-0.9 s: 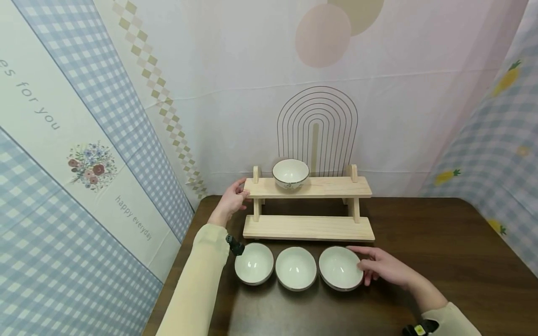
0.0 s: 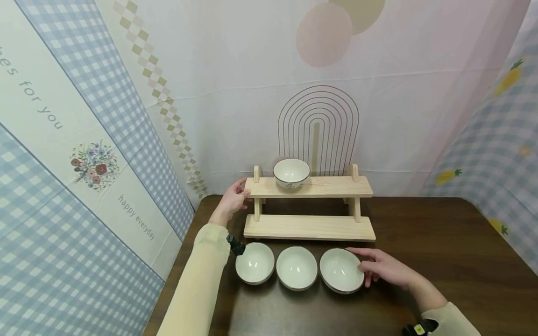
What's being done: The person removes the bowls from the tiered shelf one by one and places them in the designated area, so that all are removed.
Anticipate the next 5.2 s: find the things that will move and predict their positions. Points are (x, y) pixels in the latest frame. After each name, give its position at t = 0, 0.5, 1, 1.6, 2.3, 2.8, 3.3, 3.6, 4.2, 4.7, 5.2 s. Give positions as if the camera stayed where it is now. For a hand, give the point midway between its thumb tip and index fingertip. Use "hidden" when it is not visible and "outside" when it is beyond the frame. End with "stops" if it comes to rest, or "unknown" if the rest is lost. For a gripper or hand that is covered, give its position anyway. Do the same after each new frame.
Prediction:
right hand: (353, 257) (353, 256) (358, 247) (357, 219) (330, 203) (321, 189) (315, 176) (314, 172) (312, 171) (308, 170) (308, 170)

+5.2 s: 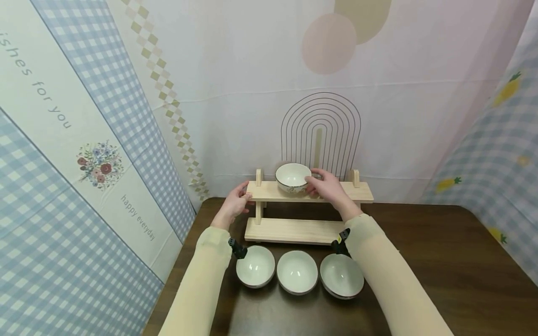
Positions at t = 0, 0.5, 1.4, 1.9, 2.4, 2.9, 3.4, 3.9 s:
white ceramic bowl with dark rim: (293, 177) (293, 179) (297, 179) (298, 180) (300, 185) (310, 203) (349, 231) (383, 253)
right hand: (310, 173) (310, 175) (313, 177) (314, 179) (317, 183) (327, 201) (363, 227) (397, 247)

